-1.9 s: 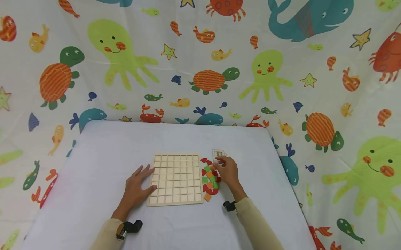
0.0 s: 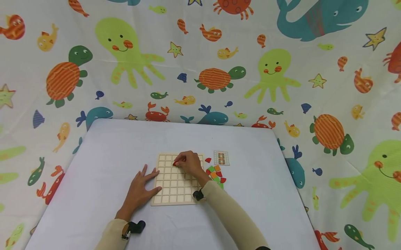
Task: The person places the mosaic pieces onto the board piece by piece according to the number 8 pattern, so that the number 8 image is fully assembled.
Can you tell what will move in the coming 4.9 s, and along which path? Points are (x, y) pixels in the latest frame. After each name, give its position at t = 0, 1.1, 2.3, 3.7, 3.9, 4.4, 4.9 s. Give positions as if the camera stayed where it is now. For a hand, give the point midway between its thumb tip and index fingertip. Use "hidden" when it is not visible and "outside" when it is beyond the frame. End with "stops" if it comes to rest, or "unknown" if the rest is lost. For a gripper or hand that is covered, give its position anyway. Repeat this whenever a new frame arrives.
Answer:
orange square tile: (217, 168) (217, 168) (217, 169) (181, 163) stops
right hand: (171, 163) (184, 165) (214, 169) (179, 162) (178, 162) (179, 163) (203, 161)

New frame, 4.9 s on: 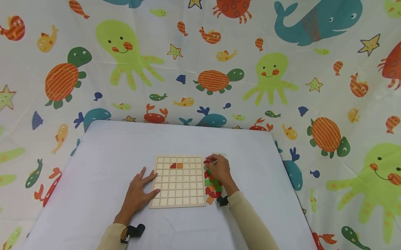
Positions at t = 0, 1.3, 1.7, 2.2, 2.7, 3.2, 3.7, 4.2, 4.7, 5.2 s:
red quarter-circle tile: (207, 162) (202, 160) (191, 162) (185, 164) stops
green square tile: hidden hidden hidden hidden hidden hidden (209, 171) (207, 168) (180, 169) (172, 172)
right hand: (201, 163) (197, 161) (187, 164) (182, 165) (182, 167) (201, 165) (205, 171) (204, 168) (178, 168) (169, 171)

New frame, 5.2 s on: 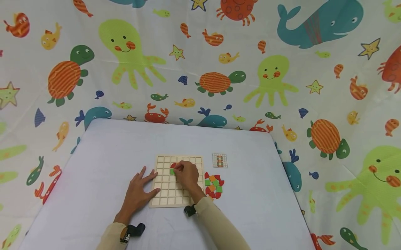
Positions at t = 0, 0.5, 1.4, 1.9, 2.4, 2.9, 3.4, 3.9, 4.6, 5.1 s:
green square tile: (208, 183) (208, 183) (208, 182) (208, 184) (192, 173) (186, 170) stops
red quarter-circle tile: (207, 176) (207, 176) (207, 176) (207, 176) hidden hidden hidden (207, 175) (207, 173) (186, 174)
right hand: (170, 170) (175, 173) (203, 182) (203, 184) (190, 172) (182, 169) (186, 172) (204, 172) (202, 173) (182, 174)

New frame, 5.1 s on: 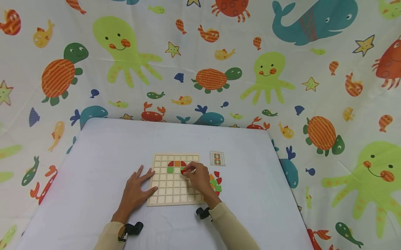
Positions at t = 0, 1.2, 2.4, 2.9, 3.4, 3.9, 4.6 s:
red quarter-circle tile: (183, 172) (170, 175) stops
orange square tile: (210, 177) (210, 177) (210, 177) (211, 176) (200, 177) (181, 176) (176, 176)
right hand: (179, 173) (167, 176) (206, 178) (206, 177) (197, 176) (178, 175) (174, 175)

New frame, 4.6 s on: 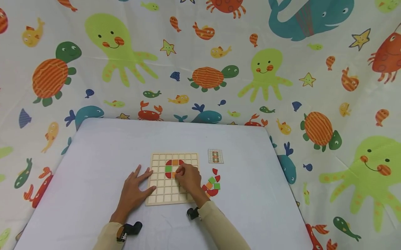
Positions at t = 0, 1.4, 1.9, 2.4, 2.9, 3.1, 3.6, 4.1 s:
red quarter-circle tile: (215, 172) (214, 170) (208, 170) (189, 171) (182, 175) stops
right hand: (172, 174) (212, 172) (205, 170) (186, 172) (176, 175) (175, 174) (176, 175) (187, 172)

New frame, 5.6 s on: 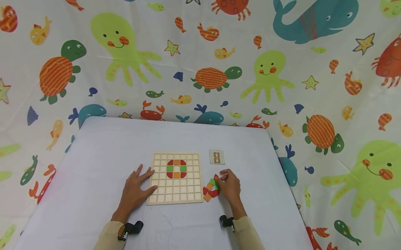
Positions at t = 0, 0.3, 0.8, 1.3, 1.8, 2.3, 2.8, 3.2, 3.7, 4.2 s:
red quarter-circle tile: (217, 178) (216, 177) (192, 177) (174, 180) (176, 183) (177, 182) (172, 180) (171, 182) stops
right hand: (214, 177) (212, 178) (187, 176) (168, 179) (172, 180) (172, 183) (169, 180) (166, 184) stops

